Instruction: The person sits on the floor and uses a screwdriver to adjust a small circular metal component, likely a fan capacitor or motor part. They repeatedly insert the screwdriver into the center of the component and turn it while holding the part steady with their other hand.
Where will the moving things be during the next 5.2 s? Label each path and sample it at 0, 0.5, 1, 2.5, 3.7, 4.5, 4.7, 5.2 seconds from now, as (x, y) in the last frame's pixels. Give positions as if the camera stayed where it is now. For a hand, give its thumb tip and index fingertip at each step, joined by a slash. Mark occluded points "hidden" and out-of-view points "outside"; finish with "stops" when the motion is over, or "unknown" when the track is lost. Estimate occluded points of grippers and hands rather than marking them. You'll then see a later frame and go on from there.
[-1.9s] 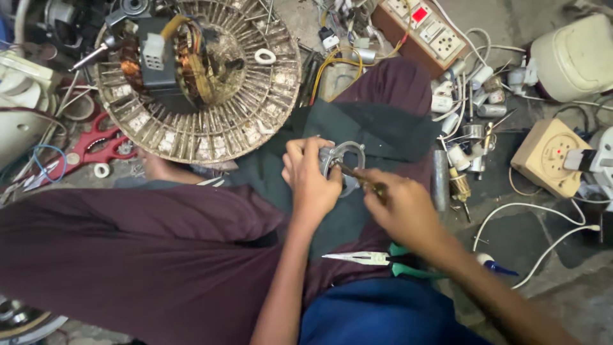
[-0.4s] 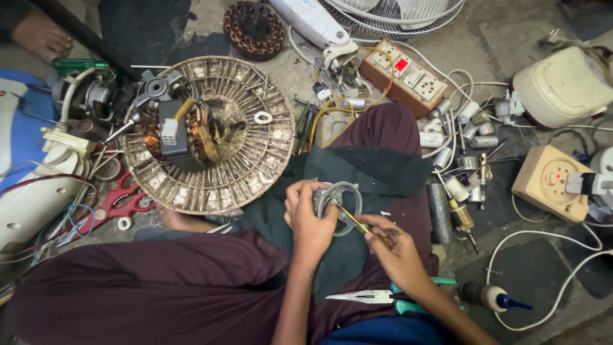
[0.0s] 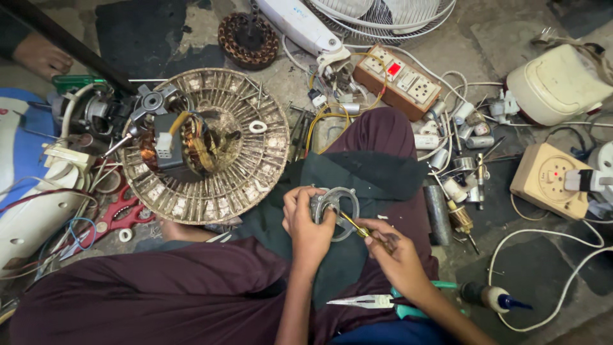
yellow-handled screwdriver: (361, 230) (360, 229) (359, 230) (360, 214) (384, 237) (364, 233) stops
left hand: (332, 210)/(321, 193) (331, 210)/(321, 192) (332, 210)/(321, 191) (339, 228)/(320, 194) (338, 215)/(317, 193) stops
right hand: (367, 240)/(356, 224) (365, 239)/(355, 223) (363, 237)/(354, 222) (354, 226)/(354, 220) (391, 247)/(386, 233) (369, 244)/(361, 228) stops

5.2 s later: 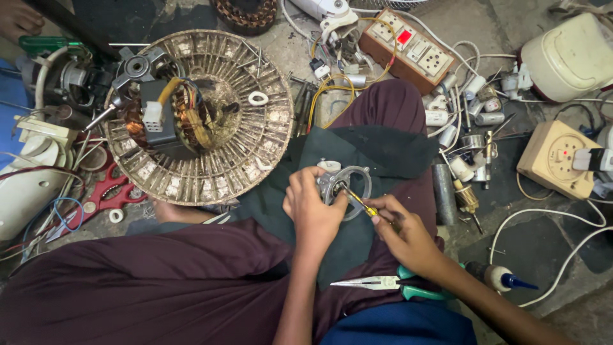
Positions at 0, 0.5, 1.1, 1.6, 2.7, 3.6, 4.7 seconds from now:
yellow-handled screwdriver: (370, 211) (372, 184) (376, 202) (373, 205) (369, 184) (373, 209) (385, 204)
right hand: (375, 222)/(366, 206) (365, 184)/(366, 187) (384, 214)/(373, 195) (376, 218)/(368, 196) (364, 200)/(355, 187) (368, 215)/(365, 198) (382, 214)/(376, 197)

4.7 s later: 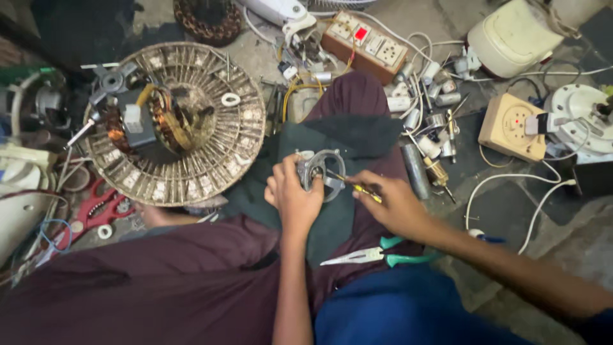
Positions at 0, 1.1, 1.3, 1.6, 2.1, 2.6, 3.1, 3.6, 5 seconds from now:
round metal motor end cover: (324, 174) (322, 177) (323, 176) (324, 176) (322, 177) (322, 186) (312, 190) stops
yellow-handled screwdriver: (357, 188) (345, 182) (331, 176) (356, 181) (374, 186) (376, 173) (328, 184) (332, 182) (346, 199)
left hand: (318, 180)/(299, 158) (318, 181)/(299, 160) (320, 180)/(301, 160) (321, 180)/(302, 161) (319, 181)/(298, 162) (311, 178)/(301, 172) (301, 183)/(290, 174) (309, 191)/(290, 171) (309, 188)/(292, 172)
right hand: (356, 197)/(348, 183) (342, 191)/(338, 178) (342, 185)/(335, 174) (361, 193)/(354, 175) (369, 195)/(366, 181) (364, 184)/(363, 180) (322, 192)/(323, 179) (318, 193)/(323, 179) (350, 210)/(335, 190)

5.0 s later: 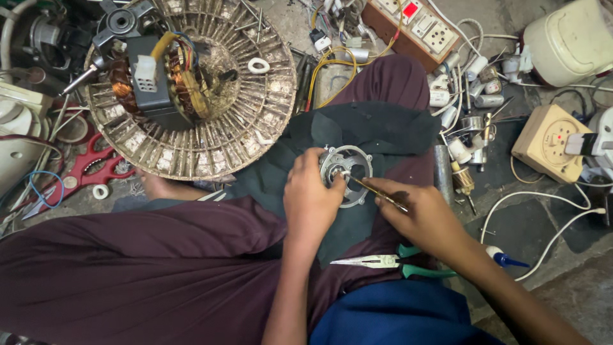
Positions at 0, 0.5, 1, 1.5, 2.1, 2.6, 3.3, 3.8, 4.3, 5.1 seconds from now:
yellow-handled screwdriver: (378, 193) (377, 193) (377, 194) (378, 197) (370, 198) (375, 202) (372, 192) (370, 199) (366, 195) (370, 172)
left hand: (339, 175)/(322, 153) (340, 175)/(323, 155) (340, 175)/(324, 154) (339, 165)/(327, 156) (331, 159)/(325, 159) (332, 159)/(324, 159) (335, 162)/(329, 162) (335, 158)/(327, 159) (335, 158)/(327, 160) (341, 159)/(327, 159)
right hand: (382, 205)/(368, 181) (379, 204)/(366, 180) (380, 206)/(365, 180) (376, 189)/(361, 188) (376, 201)/(364, 190) (370, 209)/(361, 189) (371, 187)/(360, 187) (376, 201)/(362, 193) (372, 196)/(359, 188) (363, 181)/(358, 182)

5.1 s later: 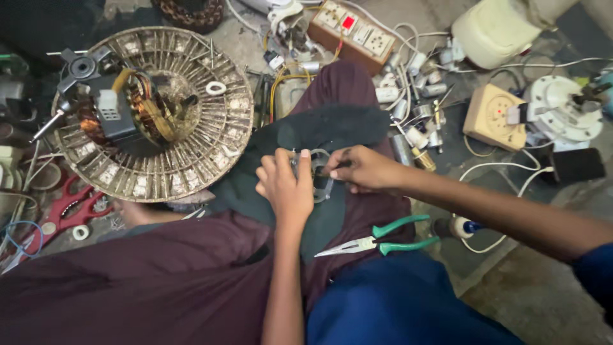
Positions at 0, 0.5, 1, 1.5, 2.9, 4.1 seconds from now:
yellow-handled screwdriver: (338, 166) (366, 175) (350, 183) (345, 180) (348, 186) (351, 178)
right hand: (333, 175)/(329, 177) (368, 183)/(350, 165) (354, 191)/(341, 175) (350, 191)/(336, 173) (349, 191)/(340, 177) (351, 184)/(342, 168)

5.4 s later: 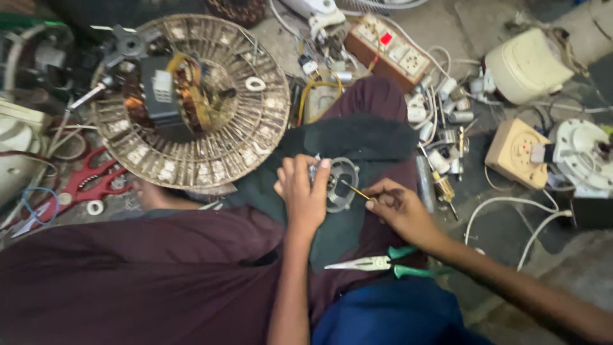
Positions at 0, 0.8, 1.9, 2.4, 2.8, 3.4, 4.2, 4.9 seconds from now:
yellow-handled screwdriver: (369, 198) (364, 200) (364, 201) (363, 199) (359, 187) (369, 190) (371, 198) (371, 201)
right hand: (368, 207)/(364, 199) (369, 211)/(360, 200) (368, 208)/(360, 197) (364, 210)/(356, 196) (357, 191)/(356, 192) (380, 198)/(359, 187) (374, 206)/(359, 186) (372, 208)/(357, 187)

